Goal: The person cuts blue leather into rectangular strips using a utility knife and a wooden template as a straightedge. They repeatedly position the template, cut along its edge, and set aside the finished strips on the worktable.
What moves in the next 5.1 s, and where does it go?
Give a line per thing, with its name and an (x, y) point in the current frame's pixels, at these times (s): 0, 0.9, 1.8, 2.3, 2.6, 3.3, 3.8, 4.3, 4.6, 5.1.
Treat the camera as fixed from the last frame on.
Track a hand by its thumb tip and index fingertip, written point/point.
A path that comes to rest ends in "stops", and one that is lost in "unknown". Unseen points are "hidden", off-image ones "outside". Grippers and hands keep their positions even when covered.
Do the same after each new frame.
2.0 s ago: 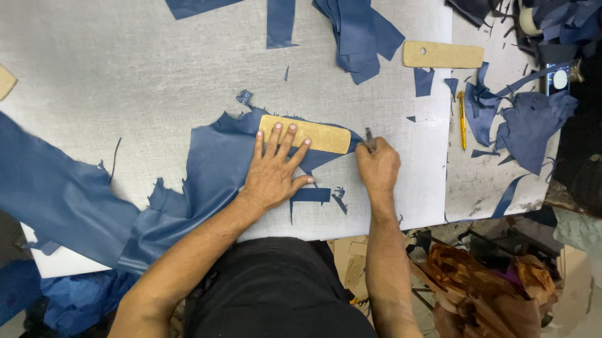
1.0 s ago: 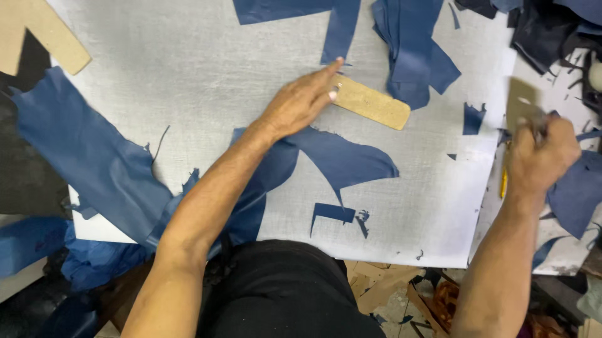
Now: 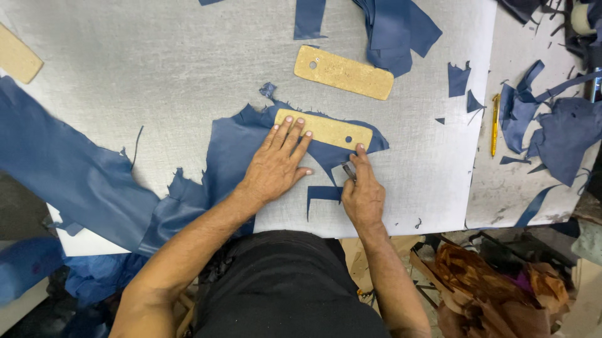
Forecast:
metal utility knife: (349, 172) (293, 110) (374, 159) (382, 150) (381, 153) (292, 136) (300, 142) (304, 138) (385, 158) (374, 122)
narrow tan template with writing: (324, 131) (327, 129) (326, 129) (341, 136) (343, 138) (339, 135) (342, 139) (336, 134) (336, 137) (235, 26)
left hand: (313, 174)/(309, 133) (330, 178)/(324, 138) (345, 156)/(365, 132) (343, 134)/(349, 130) (335, 134)/(362, 141) (353, 137)/(335, 122) (358, 139)/(346, 124) (346, 134)/(325, 122) (315, 122)/(347, 125) (261, 74)/(260, 62)
right hand: (355, 179)/(354, 156) (315, 133)/(299, 106) (370, 172)/(377, 153) (375, 167)/(384, 146) (375, 172)/(383, 153) (290, 145)/(295, 128) (312, 163)/(303, 143) (327, 155)/(312, 136) (410, 171)/(398, 156) (384, 129)/(383, 121)

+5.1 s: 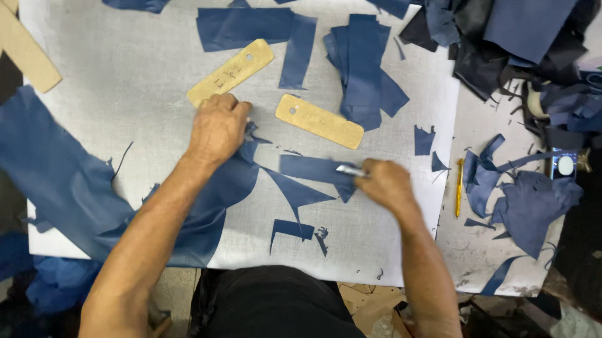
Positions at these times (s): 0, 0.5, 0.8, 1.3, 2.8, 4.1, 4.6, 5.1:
metal utility knife: (351, 170) (343, 117) (340, 239) (303, 223) (320, 124) (346, 247) (370, 248) (309, 215)
wide tan template with hole: (319, 121) (319, 121) (319, 121) (319, 121) (310, 116) (355, 128) stops
narrow tan template with writing: (230, 73) (227, 72) (227, 72) (227, 72) (227, 72) (300, 167) stops
large blue leather hide: (127, 225) (127, 225) (130, 240) (105, 220) (164, 165) (167, 164) (166, 159) (166, 159)
blue leather strip: (312, 169) (371, 88) hidden hidden hidden hidden hidden hidden
triangular blue leather scrap: (299, 192) (283, 224) (319, 258) stops
left hand: (248, 115)/(249, 105) (329, 225)/(333, 216) (285, 258)/(291, 250) (171, 214)/(159, 211) (273, 171)/(272, 128) (290, 210)/(296, 171) (286, 218)/(295, 176) (289, 218)/(298, 174)
right hand: (359, 178)/(360, 170) (343, 125)/(353, 117) (345, 238)/(348, 237) (297, 227)/(306, 223) (329, 136)/(330, 116) (333, 241)/(343, 245) (356, 245)/(371, 242) (314, 216)/(329, 197)

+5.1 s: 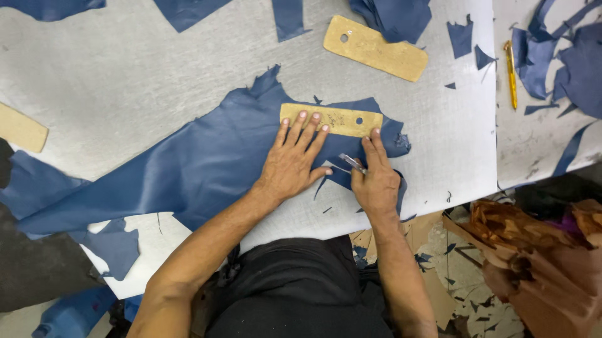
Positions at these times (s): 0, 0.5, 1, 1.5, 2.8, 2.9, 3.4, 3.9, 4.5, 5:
metal utility knife: (353, 163) (302, 103) (395, 118) (387, 137) (292, 136) (292, 136) (296, 130) (391, 141) (427, 67) (407, 140)
narrow tan template with writing: (331, 120) (329, 118) (332, 120) (331, 121) (340, 124) (340, 123) (338, 122) (343, 124) (294, 157) (334, 147)
blue leather strip: hidden hidden hidden hidden hidden hidden hidden hidden (380, 76) (399, 68)
left hand: (333, 174)/(326, 127) (340, 175)/(329, 128) (345, 175)/(342, 129) (353, 154)/(372, 116) (359, 123)/(336, 108) (359, 124)/(337, 107) (356, 124)/(336, 108) (327, 118)/(351, 116) (291, 179)/(294, 151) (337, 194)/(332, 150)
right hand: (358, 162)/(367, 138) (326, 116)/(313, 98) (413, 127)/(401, 111) (385, 148)/(392, 128) (290, 139)/(291, 125) (290, 142)/(292, 125) (316, 150)/(303, 130) (414, 154)/(397, 137) (412, 74)/(424, 73) (417, 157)/(417, 138)

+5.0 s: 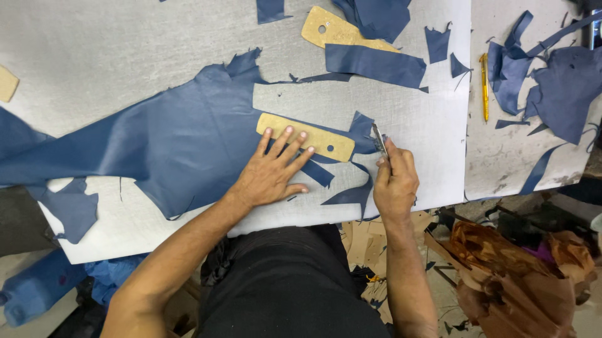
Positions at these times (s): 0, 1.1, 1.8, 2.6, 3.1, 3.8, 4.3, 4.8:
metal utility knife: (380, 141) (344, 157) (227, 136) (259, 143) (370, 161) (390, 66) outside outside
narrow tan template with writing: (306, 137) (302, 135) (313, 141) (314, 142) (219, 32) (194, 14) stops
blue leather strip: (374, 66) (374, 66) (374, 66) (374, 66) (374, 66) (357, 76) (325, 45) (347, 68)
blue leather strip: hidden hidden hidden hidden (304, 135) (358, 87) hidden hidden
left hand: (306, 187)/(307, 143) (329, 169)/(346, 138) (335, 137)/(323, 124) (322, 140)/(321, 135) (258, 84)/(268, 69) (351, 75)/(343, 63) (310, 64)/(306, 27) (317, 62)/(329, 48)
right hand: (388, 159)/(389, 139) (356, 171)/(362, 154) (267, 144)/(268, 133) (313, 168)/(300, 148) (376, 160)/(388, 140) (372, 73)/(371, 62) outside outside

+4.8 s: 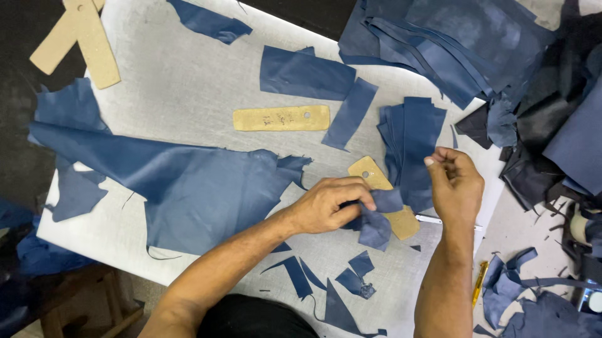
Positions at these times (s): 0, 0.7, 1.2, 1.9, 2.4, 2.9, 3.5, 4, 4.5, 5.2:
stack of blue leather strips: (411, 150) (406, 149) (381, 203) (380, 219) (386, 232) (366, 221) (363, 224) (373, 259) (365, 208) (358, 232)
blue leather strip: (373, 225) (358, 198) hidden hidden hidden hidden hidden hidden hidden hidden
left hand: (353, 205)/(367, 203) (349, 189)/(362, 182) (372, 191)/(384, 189) (362, 208)/(385, 209) (362, 218)/(386, 219) (347, 208)/(369, 204) (352, 214)/(367, 211) (355, 244)/(379, 250) (354, 201)/(368, 172) (331, 219)/(354, 213)
right hand: (426, 163)/(435, 152) (433, 119)/(441, 116) (420, 151)/(423, 147) (438, 123)/(450, 120) (412, 133)/(421, 122) (429, 133)/(440, 123) (412, 131)/(422, 128) (405, 140)/(417, 124) (392, 183)/(396, 174) (401, 157)/(409, 151)

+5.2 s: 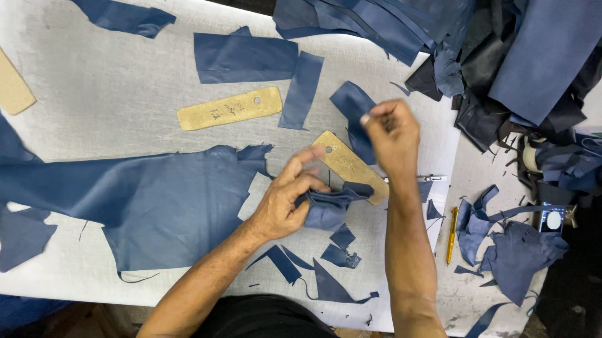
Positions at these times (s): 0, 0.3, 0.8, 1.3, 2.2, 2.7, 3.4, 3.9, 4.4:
large blue leather hide: (141, 199) (141, 199) (141, 199) (141, 199) (141, 199) (141, 199) (141, 199) (148, 192) (155, 185)
stack of blue leather strips: (329, 207) (330, 215) (303, 196) (209, 225) (212, 214) (182, 207) (342, 111) (359, 96) (359, 96)
blue leather strip: (301, 90) (301, 90) (301, 90) (315, 101) (284, 8) (364, 82) hidden hidden hidden
wide blue leather rectangle: (245, 58) (245, 58) (245, 58) (245, 58) outside (249, 66) (234, 58) stops
left hand: (301, 200)/(321, 190) (302, 212)/(327, 200) (280, 196)/(298, 178) (206, 210)/(212, 204) (213, 206)/(221, 199) (180, 198)/(190, 183) (232, 157)/(219, 116) (233, 206)/(236, 183) (281, 221)/(274, 184)
right hand: (359, 124)/(365, 116) (395, 137)/(405, 134) (334, 145)/(331, 136) (340, 85)/(345, 83) (298, 11)/outside (278, 72)/(301, 36) (381, 107)/(408, 89) (306, 181)/(314, 178) (333, 257)/(340, 259)

